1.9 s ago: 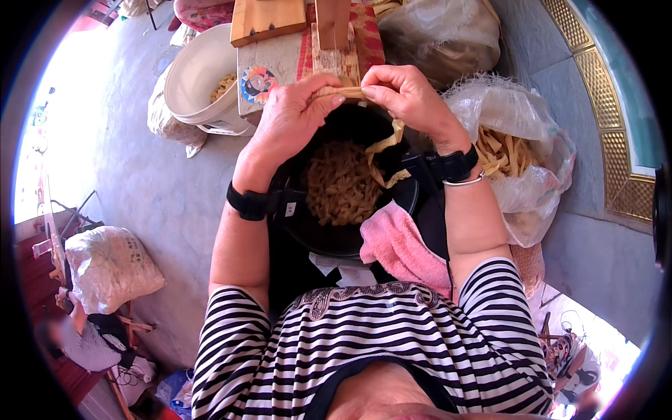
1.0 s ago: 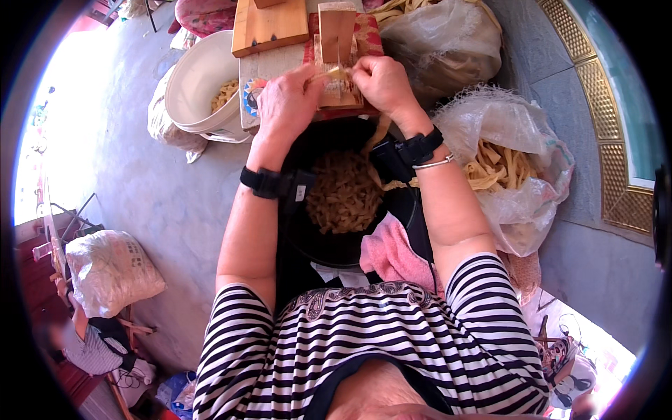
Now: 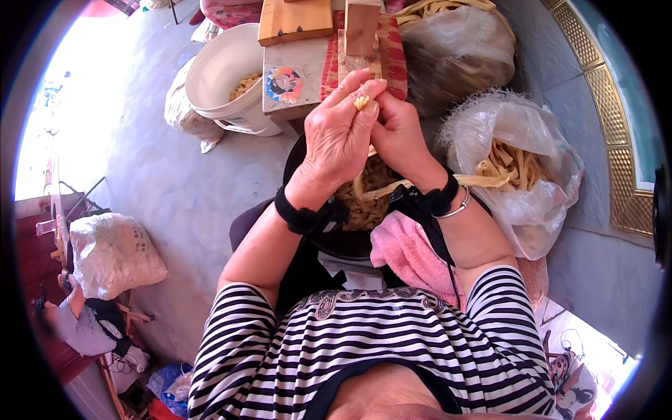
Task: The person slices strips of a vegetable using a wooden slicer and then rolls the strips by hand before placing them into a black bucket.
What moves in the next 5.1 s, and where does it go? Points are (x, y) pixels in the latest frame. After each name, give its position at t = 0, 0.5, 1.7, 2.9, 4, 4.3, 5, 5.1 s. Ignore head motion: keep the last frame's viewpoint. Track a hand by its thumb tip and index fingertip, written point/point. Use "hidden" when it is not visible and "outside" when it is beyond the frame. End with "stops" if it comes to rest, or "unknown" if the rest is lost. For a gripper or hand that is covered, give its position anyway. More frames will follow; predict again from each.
long pale yellow strip: (361, 103) (380, 131) (375, 103) (365, 122) (372, 133) (365, 112) (362, 105) (371, 110)
left hand: (367, 104)/(369, 81) (355, 115)/(363, 113) (335, 93)/(331, 115) (346, 80)/(362, 98) (353, 116)/(356, 114) (343, 106)/(348, 106) (363, 115)/(343, 119) (363, 109)/(345, 127)
right hand: (357, 106)/(356, 103) (371, 112)/(383, 130) (397, 102)/(394, 108) (353, 92)/(350, 111) (365, 111)/(370, 129) (358, 118)/(356, 112) (376, 90)/(365, 106) (382, 89)/(367, 103)

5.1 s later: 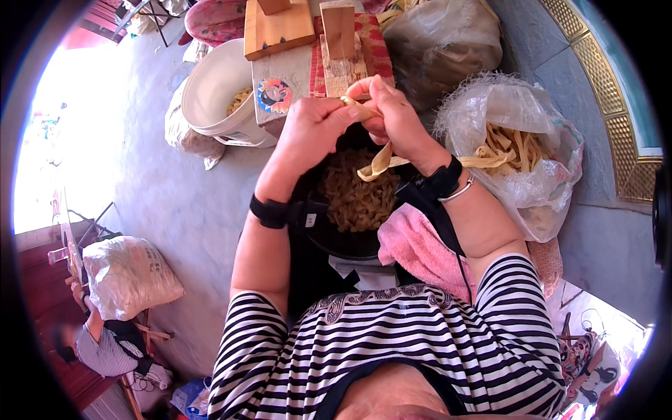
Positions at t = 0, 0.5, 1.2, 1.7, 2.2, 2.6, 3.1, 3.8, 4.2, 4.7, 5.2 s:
long pale yellow strip: (360, 109) (389, 160) (388, 122) (322, 100) (349, 96) (363, 123) (349, 113) (355, 102) (358, 117) (351, 73) (325, 97)
left hand: (352, 109)/(337, 129) (353, 129)/(351, 114) (337, 90)/(328, 90) (297, 78)/(318, 82) (345, 96)/(346, 79) (344, 114)/(347, 114) (329, 104)/(332, 102) (311, 97)/(310, 119) (351, 126)/(340, 134) (338, 81)/(326, 80) (299, 75)/(321, 81)
right hand: (368, 87)/(356, 103) (362, 116)/(365, 119) (369, 67)/(374, 76) (340, 98)/(335, 123) (342, 103)/(334, 99) (358, 105)/(367, 121) (361, 113)/(352, 112) (379, 95)/(378, 105) (369, 110)/(375, 116) (367, 68)/(374, 70) (341, 98)/(339, 120)

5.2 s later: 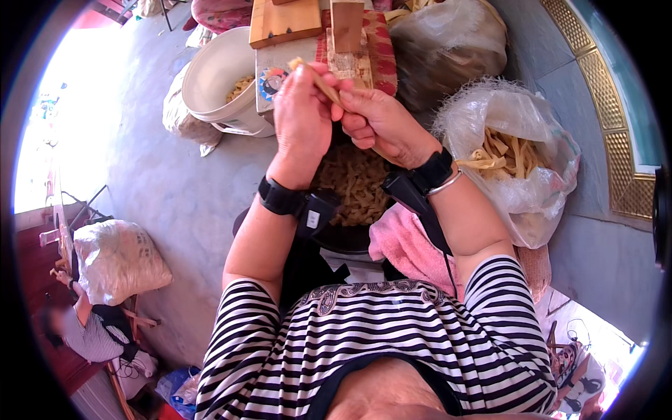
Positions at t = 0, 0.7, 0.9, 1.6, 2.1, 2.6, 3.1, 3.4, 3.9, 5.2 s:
long pale yellow strip: (328, 90) (350, 86) (357, 84) (351, 102) (361, 100) (359, 116) (352, 63) (360, 68) (298, 113) (365, 109)
left hand: (304, 67)/(325, 75) (350, 94)/(355, 79) (342, 103)/(349, 90) (334, 99)/(338, 91) (346, 100)/(335, 118) (355, 121)/(345, 118) (340, 70)/(332, 67) (350, 98)/(336, 98) (218, 69)/(243, 64) (336, 97)/(336, 97)
right hand: (343, 92)/(340, 114) (348, 99)/(349, 89) (356, 95)/(353, 109) (363, 98)/(361, 105) (370, 80)/(362, 97) (368, 106)/(374, 113) (363, 62)/(367, 65) (362, 70)/(368, 82) (327, 114)/(325, 131) (382, 101)/(375, 104)

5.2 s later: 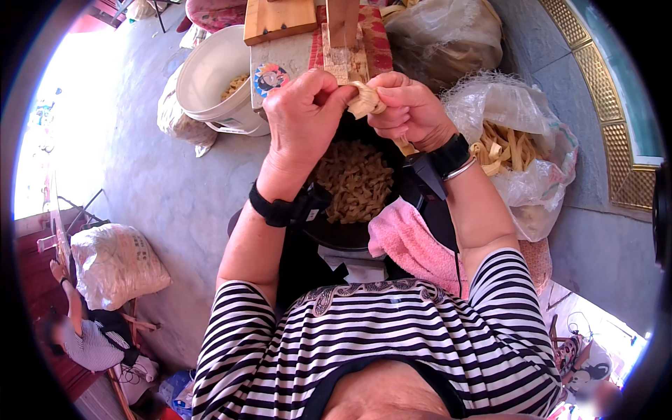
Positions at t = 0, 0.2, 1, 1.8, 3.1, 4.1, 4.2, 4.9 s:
long pale yellow strip: (363, 101) (355, 99) (357, 109) (346, 74) (360, 111) (360, 93) (354, 83) (356, 99)
left hand: (333, 90)/(334, 90) (351, 106)/(341, 100) (350, 116)/(340, 121) (350, 91)/(342, 95) (340, 101)/(345, 99) (346, 95)/(340, 109) (325, 80)/(319, 107) (343, 104)/(334, 112)
right hand: (380, 93)/(373, 96) (368, 90)/(362, 96) (365, 102)/(369, 109) (360, 67)/(359, 81) (358, 93)/(368, 115) (370, 84)/(360, 87) (377, 82)/(372, 88) (370, 93)/(373, 99)

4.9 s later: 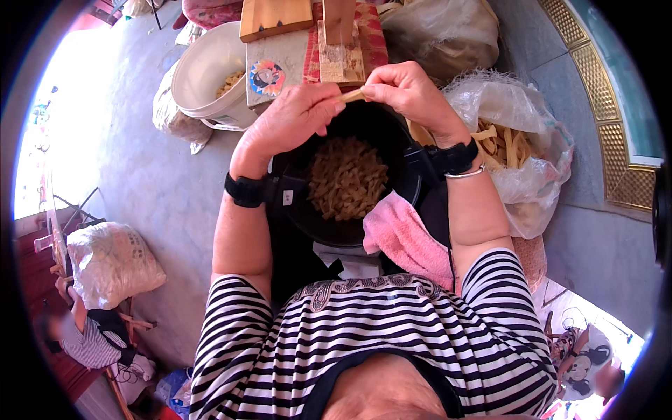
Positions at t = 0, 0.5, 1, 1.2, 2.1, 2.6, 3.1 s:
long pale yellow strip: (353, 96) (354, 62) (318, 74) (293, 101) (327, 97) (344, 87) (350, 88)
left hand: (340, 101)/(331, 109) (334, 68)/(322, 65) (277, 49)/(310, 58) (216, 58)/(241, 61) (315, 86)/(321, 88) (342, 95)/(331, 94) (311, 87)/(310, 103)
right hand: (367, 90)/(370, 96) (362, 55)/(366, 58) (329, 91)/(329, 99) (319, 111)/(315, 119) (328, 95)/(333, 94) (352, 79)/(346, 81) (379, 80)/(377, 87)

